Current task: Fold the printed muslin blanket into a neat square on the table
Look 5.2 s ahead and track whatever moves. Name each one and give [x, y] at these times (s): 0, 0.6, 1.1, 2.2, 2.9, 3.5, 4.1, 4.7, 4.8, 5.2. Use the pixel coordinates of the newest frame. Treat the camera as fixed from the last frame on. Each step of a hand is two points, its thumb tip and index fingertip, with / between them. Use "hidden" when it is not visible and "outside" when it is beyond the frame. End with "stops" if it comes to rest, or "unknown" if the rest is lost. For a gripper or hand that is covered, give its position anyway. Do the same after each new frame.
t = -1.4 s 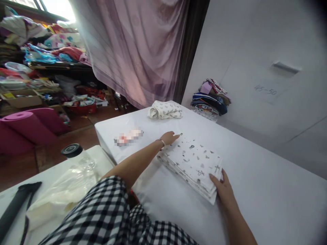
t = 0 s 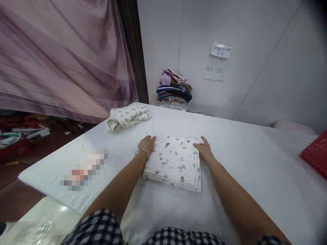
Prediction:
right hand: [193, 144]/[201, 138] [194, 147]/[200, 137] [203, 140]/[200, 137] [196, 143]/[200, 138] [197, 143]/[200, 138] [202, 152]/[202, 153] [199, 163]/[202, 168] [196, 166]/[199, 173] [196, 166]/[198, 173] [202, 173]/[206, 175]

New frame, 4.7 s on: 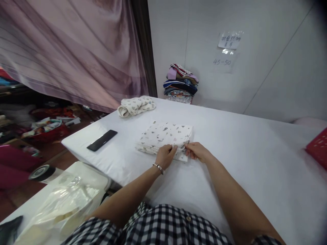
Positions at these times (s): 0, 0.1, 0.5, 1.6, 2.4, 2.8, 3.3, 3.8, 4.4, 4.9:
left hand: [177, 147]/[170, 155] [176, 147]/[171, 155] [176, 145]/[170, 154] [185, 161]/[184, 155] [184, 160]/[184, 156] stops
right hand: [184, 145]/[186, 151] [183, 144]/[185, 151] [186, 149]/[191, 153] [187, 154]/[190, 157] [190, 144]/[193, 148] [189, 142]/[193, 148] [190, 141]/[193, 146] [189, 142]/[192, 148] [187, 142]/[190, 147] [187, 144]/[189, 148]

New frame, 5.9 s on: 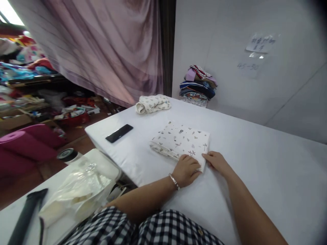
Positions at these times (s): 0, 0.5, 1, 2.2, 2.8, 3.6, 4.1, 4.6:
left hand: [201, 173]/[201, 169] [166, 148]/[169, 141] [153, 148]/[152, 139] [154, 147]/[153, 139] [153, 143]/[155, 146] [156, 146]/[156, 143] [151, 144]/[154, 141] [151, 143]/[154, 140]
right hand: [202, 154]/[207, 160] [197, 154]/[197, 152] [188, 165]/[183, 154] [190, 160]/[188, 152] [187, 164]/[185, 154] [192, 161]/[188, 153] [186, 163]/[186, 154] [192, 159]/[188, 152]

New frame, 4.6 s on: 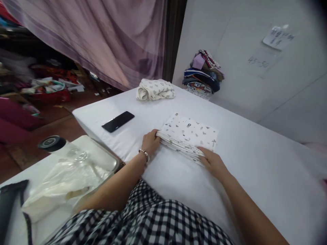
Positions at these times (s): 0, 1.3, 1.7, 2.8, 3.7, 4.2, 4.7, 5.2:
folded white printed muslin blanket: [188, 137] [188, 138] [187, 137] [187, 138] [187, 141] [185, 139] [186, 140] [204, 131]
left hand: [158, 136]/[160, 132] [156, 138]/[160, 134] [154, 136]/[161, 130] [174, 139]/[175, 129] [184, 124]/[181, 117] [175, 118]/[169, 114] [176, 123]/[170, 120] [192, 118]/[185, 116]
right hand: [203, 156]/[197, 148] [206, 162]/[196, 153] [205, 164]/[196, 153] [196, 134]/[205, 129] [196, 135]/[203, 130] [213, 136]/[218, 133] [213, 141]/[215, 139] [229, 134]/[237, 136]

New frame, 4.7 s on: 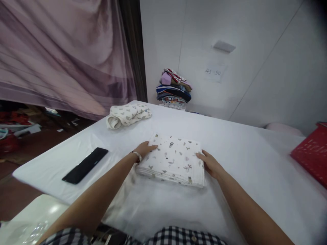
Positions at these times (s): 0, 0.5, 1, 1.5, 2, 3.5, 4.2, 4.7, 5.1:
folded white printed muslin blanket: [172, 160] [187, 144] [187, 144] [188, 144] [188, 146] stops
left hand: [157, 146]/[151, 143] [172, 135]/[166, 134] [161, 157]/[162, 149] [161, 155]/[161, 151] [161, 155]/[161, 152] [162, 156]/[162, 153] [163, 155]/[160, 155] [161, 159]/[161, 155] [160, 158]/[160, 155]
right hand: [197, 154]/[200, 149] [210, 141]/[218, 139] [204, 160]/[204, 148] [196, 163]/[192, 153] [173, 157]/[170, 151] [166, 154]/[165, 155] [167, 157]/[165, 152] [167, 158]/[166, 153] [171, 162]/[166, 154]

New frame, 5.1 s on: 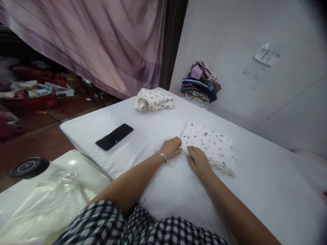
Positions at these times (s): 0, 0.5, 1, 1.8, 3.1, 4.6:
folded white printed muslin blanket: [208, 146] [207, 145] [206, 145] [206, 145] [209, 147] [202, 158]
left hand: [180, 149]/[180, 147] [178, 148]/[180, 146] [178, 149]/[180, 147] [185, 148]/[185, 145] [185, 156]/[189, 144] [193, 129]/[187, 125]
right hand: [190, 157]/[187, 148] [223, 174]/[222, 162] [226, 174]/[224, 163] [230, 159]/[229, 159] unknown

